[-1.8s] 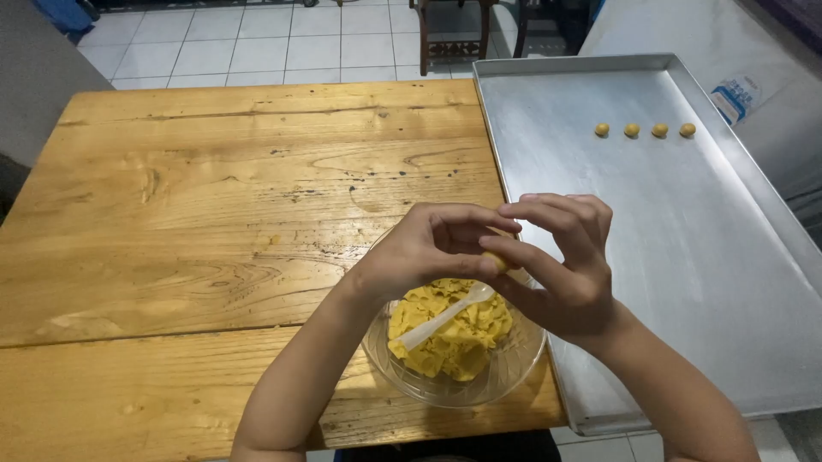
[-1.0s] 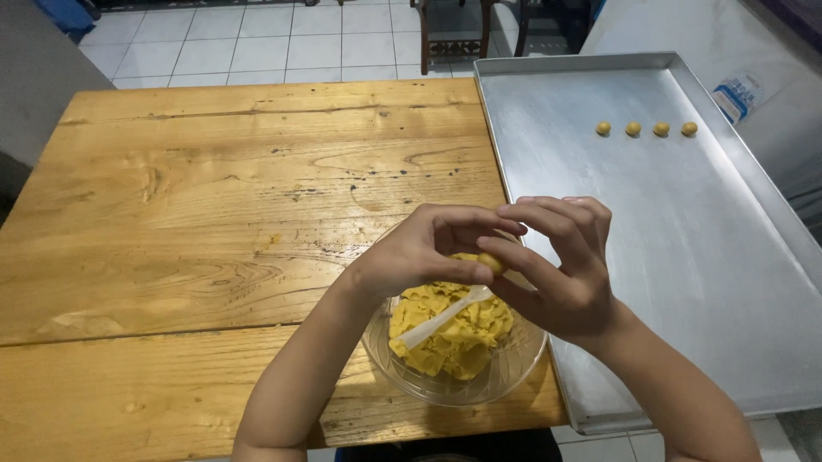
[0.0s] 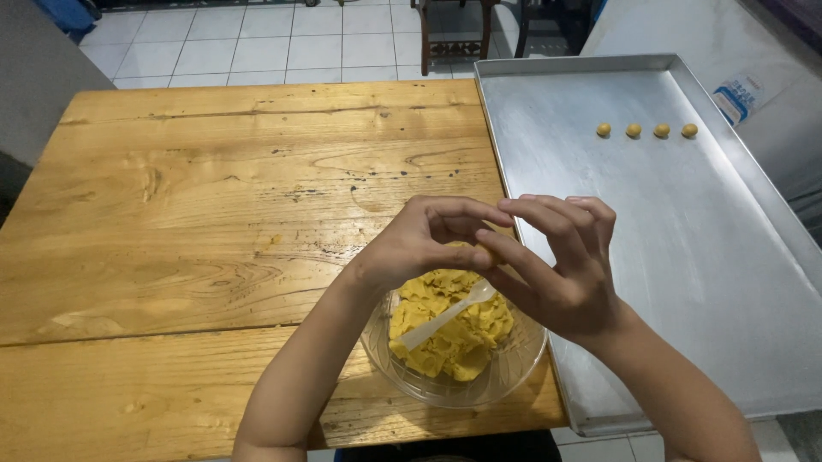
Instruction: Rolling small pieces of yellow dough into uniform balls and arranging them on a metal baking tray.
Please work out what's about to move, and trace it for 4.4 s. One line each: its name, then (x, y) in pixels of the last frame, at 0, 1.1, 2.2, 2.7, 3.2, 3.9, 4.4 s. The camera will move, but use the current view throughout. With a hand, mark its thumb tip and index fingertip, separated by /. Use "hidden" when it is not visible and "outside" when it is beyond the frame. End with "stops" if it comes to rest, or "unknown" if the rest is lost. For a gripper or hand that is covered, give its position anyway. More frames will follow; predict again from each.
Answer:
left hand: (491, 261)/(508, 225) (497, 270)/(513, 232) (494, 271)/(510, 231) (495, 271)/(513, 231) (494, 270)/(513, 230) (493, 270)/(515, 224) (491, 269)/(517, 206)
right hand: (473, 249)/(482, 232) (475, 254)/(476, 234) (473, 261)/(477, 241) (475, 263)/(483, 241) (472, 264)/(482, 242) (473, 266)/(478, 239) (492, 271)/(495, 239)

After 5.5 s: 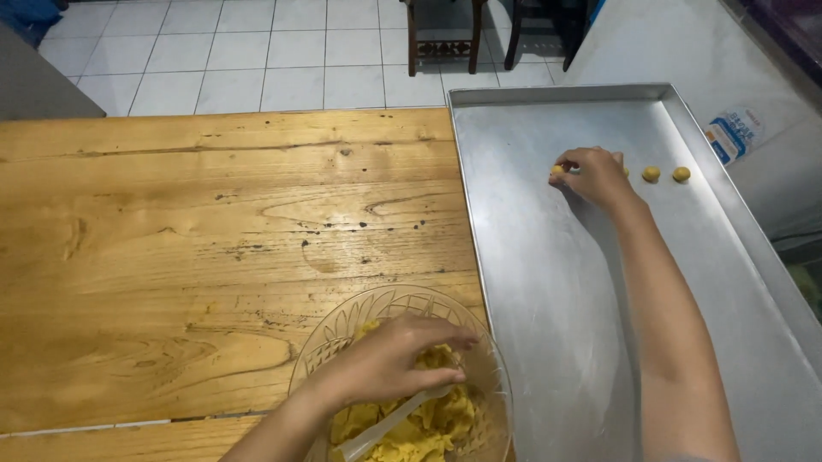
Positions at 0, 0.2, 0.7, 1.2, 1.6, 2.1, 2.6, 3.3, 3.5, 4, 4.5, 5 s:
small yellow dough ball: (556, 172) (557, 175) (553, 175) (555, 177) (555, 177) (552, 178) (543, 186) stops
translucent plastic spoon: (392, 420) (392, 420) (392, 420) (392, 420) (392, 420) (392, 420) (422, 376) (380, 335) (373, 328) (374, 331) (371, 327) (362, 320)
left hand: (462, 379)/(479, 346) (462, 379)/(478, 344) (462, 378)/(478, 350) (464, 382)/(480, 356) (465, 378)/(478, 353) (465, 375)/(481, 357) (406, 398)/(402, 370) (379, 355)/(379, 354) (369, 346)/(373, 347) (371, 344)/(376, 346) (369, 341)/(373, 344) (361, 337)/(368, 338)
right hand: (551, 180)/(554, 177) (565, 170)/(561, 160) (564, 174)/(556, 169) (608, 161)/(591, 152) (599, 176)/(583, 177) (562, 180)/(548, 179) (512, 239)/(500, 225) (442, 398)/(430, 385) (442, 410)/(417, 395) (450, 401)/(427, 385) (435, 325)/(415, 315) (403, 357)/(385, 356)

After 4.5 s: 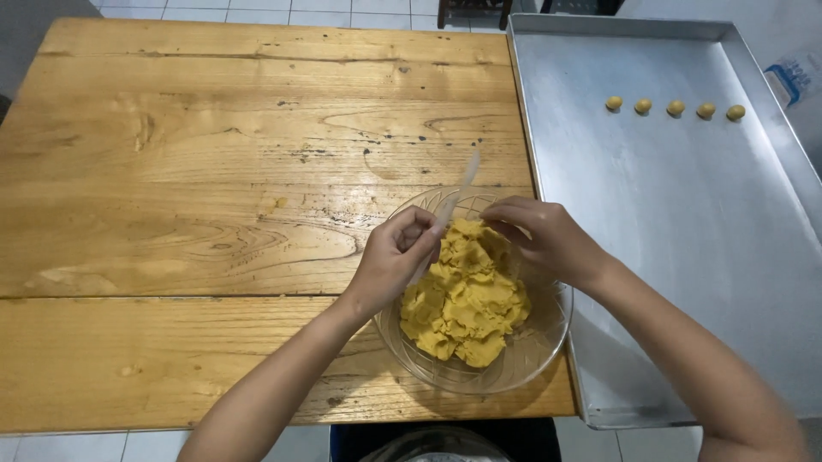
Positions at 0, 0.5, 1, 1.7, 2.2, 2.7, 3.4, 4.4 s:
small piece of yellow dough: hidden hidden hidden hidden hidden hidden (515, 245) (534, 244)
right hand: (496, 226)/(478, 215) (468, 250)/(450, 248) (460, 239)/(444, 227) (465, 263)/(436, 239) (444, 249)/(440, 249) (440, 248)/(449, 242) (516, 252)/(495, 246) (523, 261)/(507, 222)

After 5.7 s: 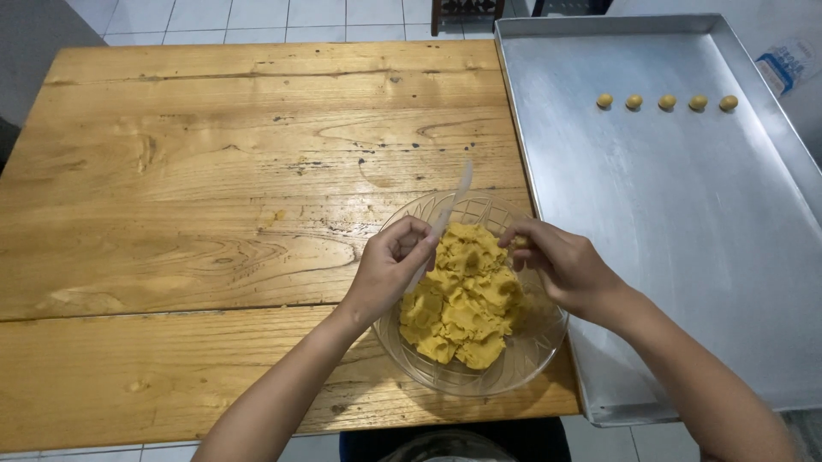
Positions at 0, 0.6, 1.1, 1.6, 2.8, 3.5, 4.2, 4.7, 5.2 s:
translucent plastic spoon: (441, 222) (442, 222) (447, 230) (451, 235) (450, 236) (449, 236) (456, 246) (467, 262) (474, 273)
left hand: (434, 239)/(437, 244) (434, 239)/(437, 244) (440, 245)/(448, 246) (436, 242)/(450, 240) (436, 244)/(451, 241) (436, 245)/(451, 242) (452, 256)/(454, 253) (458, 272)/(458, 271) (464, 298)/(462, 285)
right hand: (522, 252)/(501, 235) (510, 247)/(497, 238) (516, 248)/(494, 236) (526, 239)/(494, 230) (545, 249)/(517, 243) (538, 254)/(511, 252) (532, 250)/(514, 223) (518, 249)/(501, 230) (503, 261)/(494, 248)

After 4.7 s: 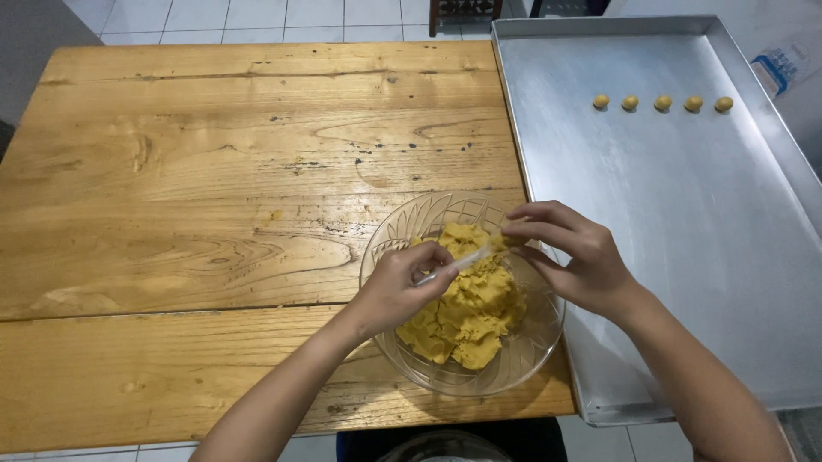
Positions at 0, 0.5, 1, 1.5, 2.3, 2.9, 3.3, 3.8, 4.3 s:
small piece of yellow dough: (510, 240) (516, 253) (513, 247) (510, 242) (517, 239) (508, 236) (522, 226) hidden hidden
left hand: (456, 272)/(456, 270) (462, 297)/(460, 285) (460, 293)/(458, 281) (459, 291)/(457, 279) (458, 279)/(461, 272) (470, 300)/(467, 284) (447, 280)/(450, 267) (545, 286)/(536, 155) (504, 189)/(520, 162)
right hand: (516, 248)/(499, 230) (500, 260)/(491, 248) (508, 252)/(492, 241) (512, 247)/(497, 232) (518, 262)/(500, 254) (496, 251)/(512, 223) (525, 236)/(516, 192) (490, 280)/(495, 260) (448, 332)/(464, 244)

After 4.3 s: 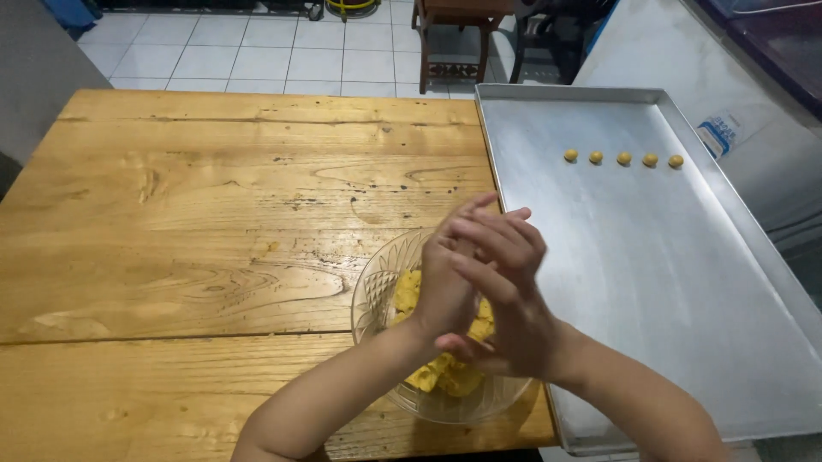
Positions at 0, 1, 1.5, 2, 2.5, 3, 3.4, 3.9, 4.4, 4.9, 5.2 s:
left hand: (486, 221)/(500, 199) (438, 236)/(499, 200) (451, 229)/(516, 204) (483, 225)/(523, 201) (476, 244)/(536, 232) (435, 296)/(473, 217) (487, 252)/(534, 231) (457, 225)/(524, 211) (462, 242)/(528, 226) (468, 230)/(562, 211) (384, 316)/(398, 264)
right hand: (437, 344)/(451, 263) (428, 357)/(383, 261) (456, 336)/(417, 235) (441, 379)/(376, 300) (461, 341)/(407, 244) (444, 408)/(371, 309) (452, 385)/(383, 291) (449, 367)/(401, 261) (451, 400)/(389, 293) (459, 353)/(402, 257) (443, 385)/(388, 272)

